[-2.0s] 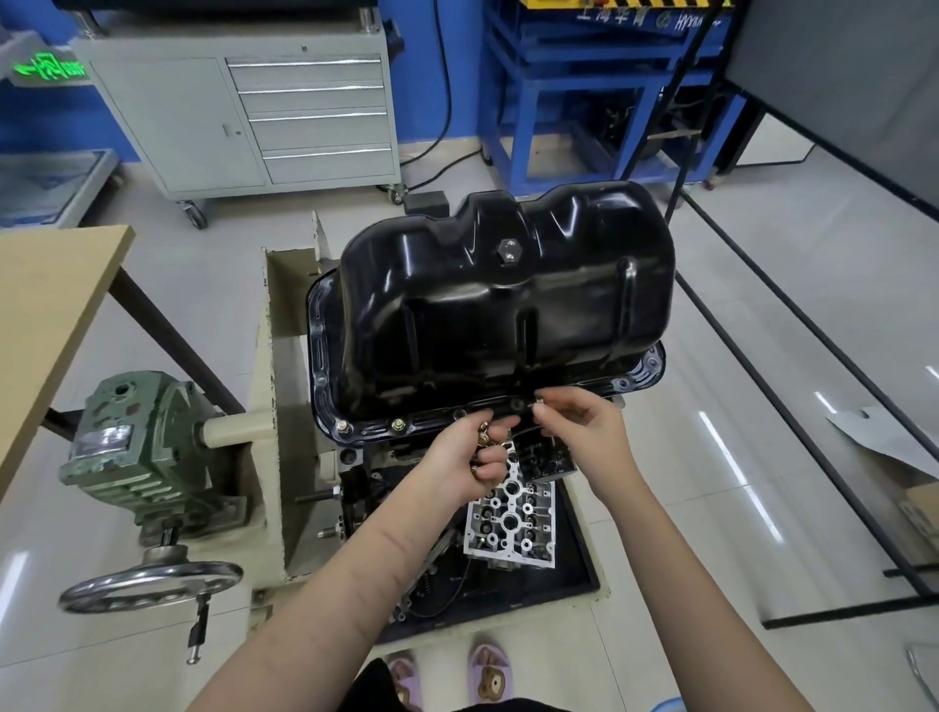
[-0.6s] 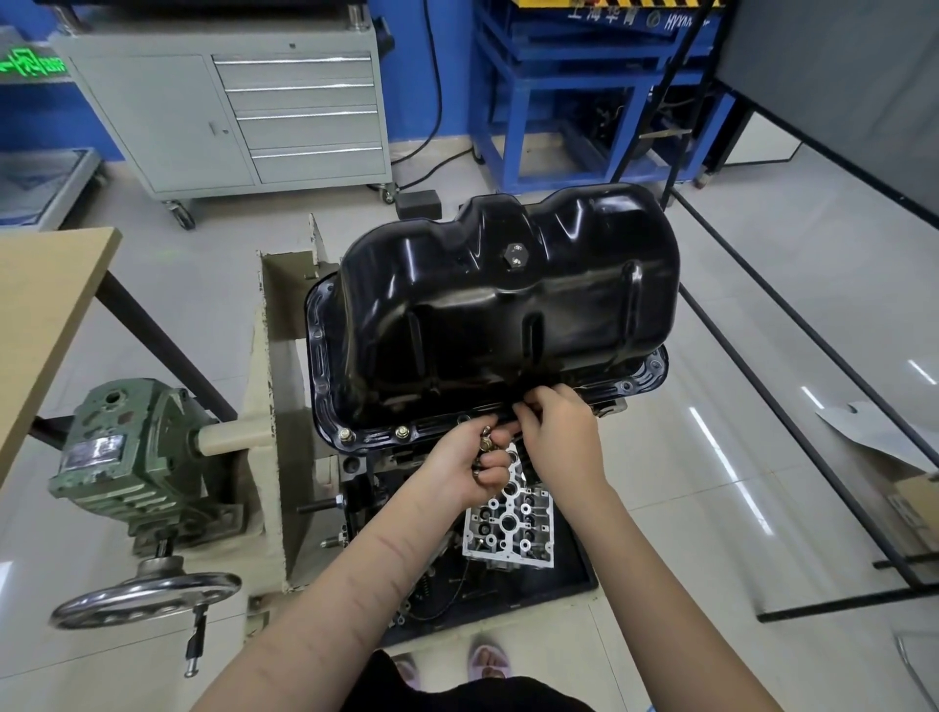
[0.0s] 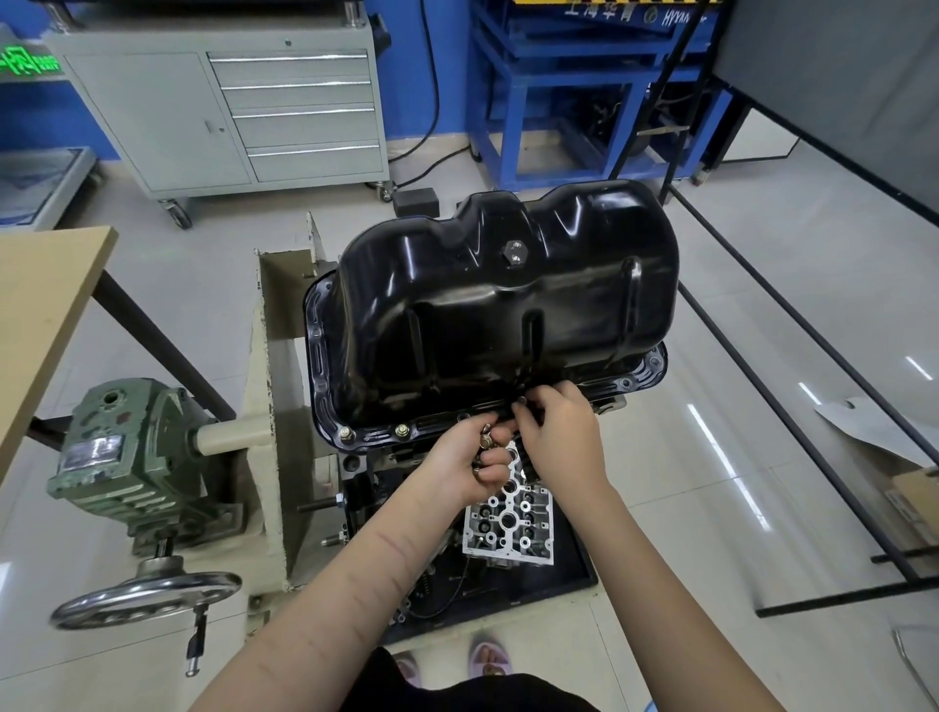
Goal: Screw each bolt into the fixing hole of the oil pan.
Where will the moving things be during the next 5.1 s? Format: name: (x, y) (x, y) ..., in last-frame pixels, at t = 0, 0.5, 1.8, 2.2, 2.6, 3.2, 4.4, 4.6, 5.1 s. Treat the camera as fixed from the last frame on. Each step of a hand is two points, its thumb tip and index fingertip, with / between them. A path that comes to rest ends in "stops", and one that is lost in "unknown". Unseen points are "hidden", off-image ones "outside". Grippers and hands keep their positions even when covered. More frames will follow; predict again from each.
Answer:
handful of metal bolts: (483, 448) (483, 448) (482, 446) (483, 445) (483, 447) (482, 445) (491, 475) (505, 471) (606, 460)
brass-colored flange bolt: hidden hidden hidden hidden hidden hidden hidden (516, 453) (614, 424)
left hand: (498, 416)/(517, 421) (498, 417)/(520, 422) (499, 416)/(509, 425) (499, 415)/(506, 426) (500, 416)/(515, 423) (499, 416)/(511, 424) (504, 411)/(527, 445) (515, 406)/(545, 443) (601, 389)/(633, 434)
right hand: (518, 396)/(529, 399) (522, 395)/(531, 398) (518, 397)/(530, 398) (515, 392)/(534, 398) (506, 393)/(533, 402) (516, 399)/(527, 400) (502, 444)/(495, 433) (517, 438)/(506, 438) (609, 433)/(609, 423)

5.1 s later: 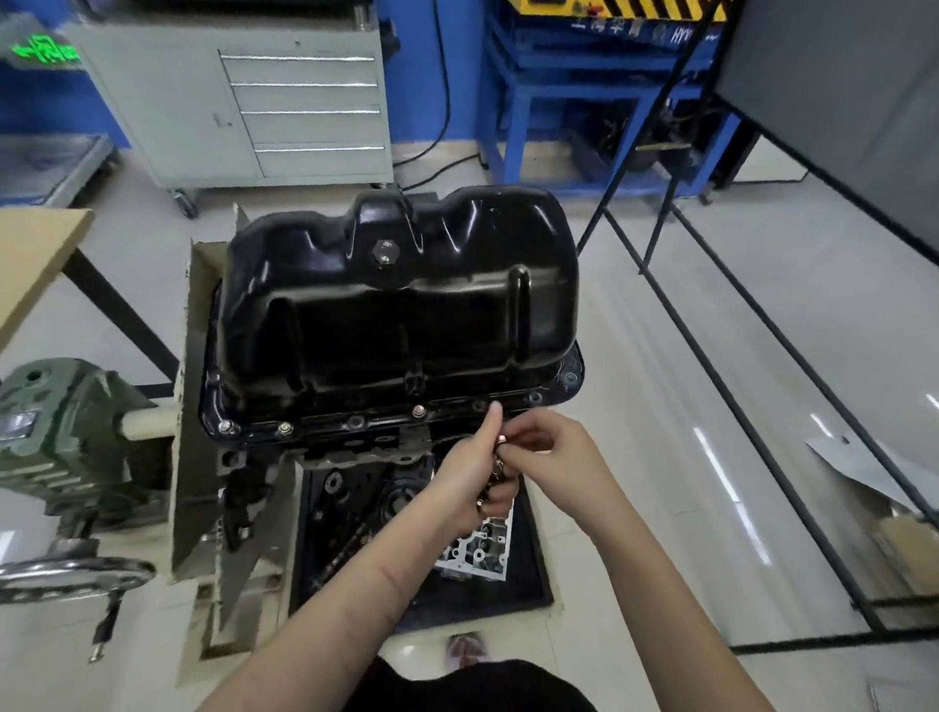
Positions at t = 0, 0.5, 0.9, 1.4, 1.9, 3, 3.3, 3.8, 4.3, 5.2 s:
handful of metal bolts: (493, 476) (492, 468) (459, 462) (450, 448) stops
brass-colored flange bolt: (502, 439) (522, 415) (493, 397) (480, 399) hidden hidden hidden hidden hidden hidden
left hand: (499, 402)/(524, 451) (511, 412)/(532, 428) (469, 407)/(495, 425) (466, 414)/(480, 423) (471, 412)/(465, 423) stops
right hand: (497, 448)/(495, 437) (519, 418)/(523, 403) (502, 391)/(494, 387) (488, 403)/(485, 400) (481, 396)/(489, 405) (477, 402)/(483, 401) (476, 393)/(491, 402) stops

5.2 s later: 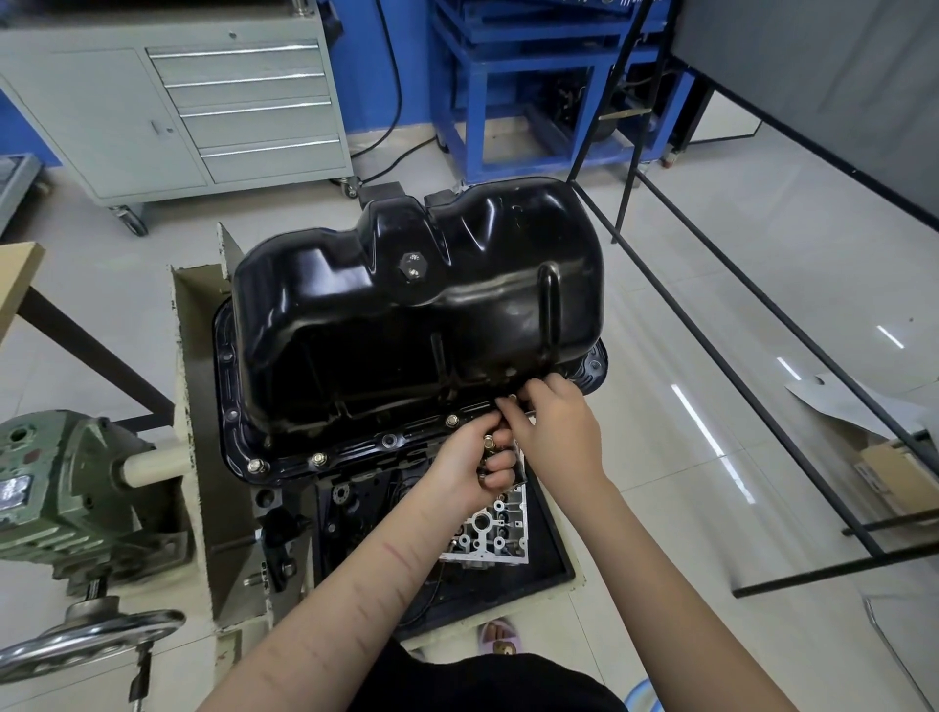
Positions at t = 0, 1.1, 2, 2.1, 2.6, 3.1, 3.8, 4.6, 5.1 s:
handful of metal bolts: (486, 451) (484, 452) (484, 452) (484, 453) (508, 471) (533, 450) (542, 436) stops
silver hex bolt: hidden hidden hidden hidden hidden (594, 382) (566, 386) hidden hidden
left hand: (503, 409)/(504, 428) (500, 408)/(503, 427) (497, 403)/(515, 423) (498, 407)/(520, 426) (520, 416)/(541, 444) (537, 401)/(568, 425) (552, 398)/(569, 404) (554, 397)/(559, 408) (554, 396)/(562, 399)
right hand: (501, 394)/(522, 404) (492, 394)/(527, 398) (494, 393)/(525, 399) (486, 419)/(500, 407) (525, 428)/(522, 432) (591, 388)/(588, 373) (569, 380)/(565, 380) (562, 377)/(573, 383) (552, 380)/(571, 387)

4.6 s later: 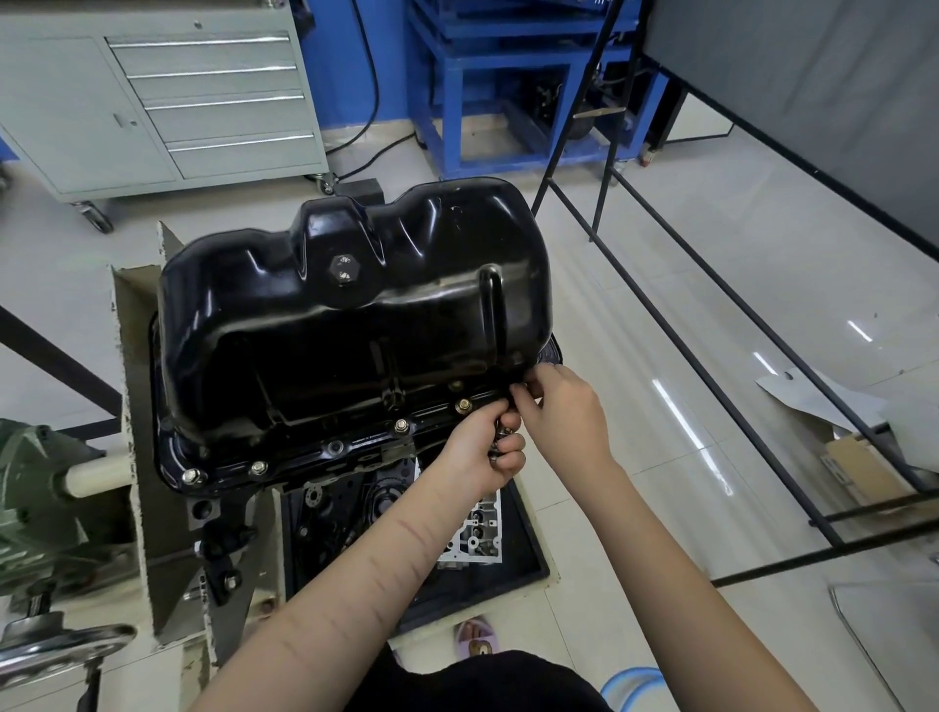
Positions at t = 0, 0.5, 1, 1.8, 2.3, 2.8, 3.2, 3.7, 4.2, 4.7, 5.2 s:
handful of metal bolts: (497, 437) (497, 437) (497, 438) (496, 437) (495, 436) (496, 439) (519, 465) (536, 474) (548, 418) stops
silver hex bolt: hidden hidden hidden hidden hidden hidden hidden (573, 418) (552, 355) stops
left hand: (510, 400)/(512, 411) (510, 398)/(515, 402) (509, 399)/(517, 400) (508, 399)/(516, 403) (509, 400)/(514, 406) (505, 387)/(534, 409) (514, 403)/(552, 422) (555, 434)/(570, 444) (545, 376)/(569, 383) (541, 375)/(558, 382) (541, 377)/(555, 384)
right hand: (516, 379)/(528, 385) (506, 382)/(526, 390) (512, 380)/(526, 383) (508, 380)/(529, 390) (510, 376)/(532, 392) (524, 378)/(536, 394) (518, 490)/(510, 454) (577, 415)/(572, 411) (557, 350)/(545, 347) (544, 357)/(538, 354) (556, 353)/(542, 349)

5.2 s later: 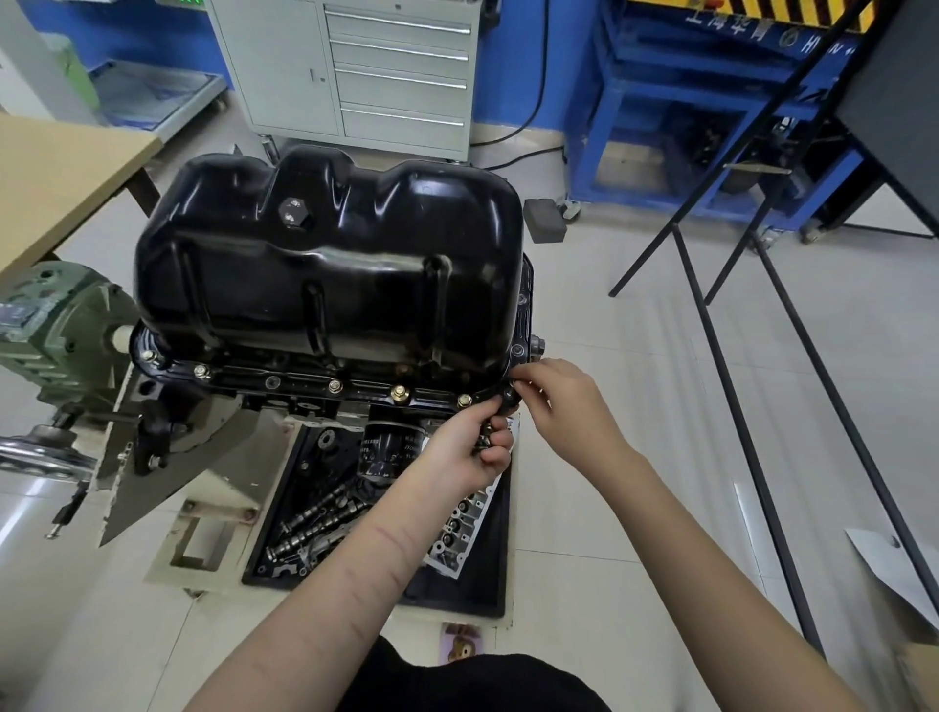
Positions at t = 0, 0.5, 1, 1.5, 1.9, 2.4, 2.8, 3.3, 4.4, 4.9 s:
right hand: (521, 380)/(512, 372) (517, 389)/(513, 382) (509, 396)/(523, 395) (495, 407)/(533, 405) (495, 375)/(512, 369) (484, 379)/(508, 363) (499, 385)/(516, 369) (506, 391)/(525, 379) (513, 381)/(507, 377) (509, 379)/(508, 372)

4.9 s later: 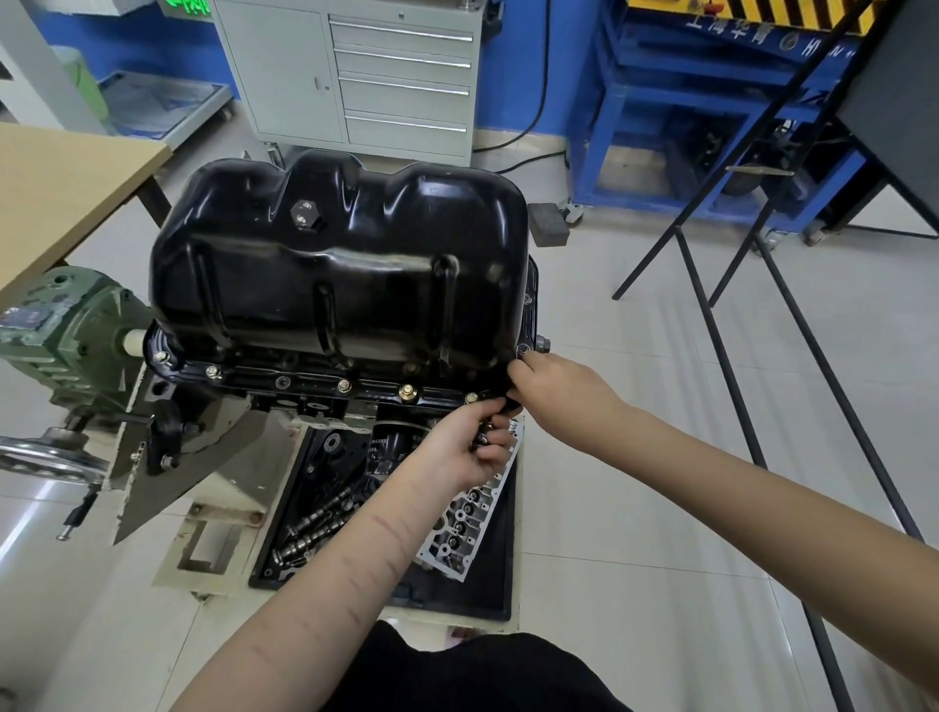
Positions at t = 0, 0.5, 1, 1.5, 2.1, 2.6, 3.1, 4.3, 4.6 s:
right hand: (516, 377)/(515, 370) (513, 381)/(516, 376) (512, 380)/(517, 372) (517, 377)/(514, 376) (518, 378)/(514, 376) (537, 372)/(527, 365) (531, 366)/(524, 363) (504, 374)/(512, 360) (519, 397)/(528, 379)

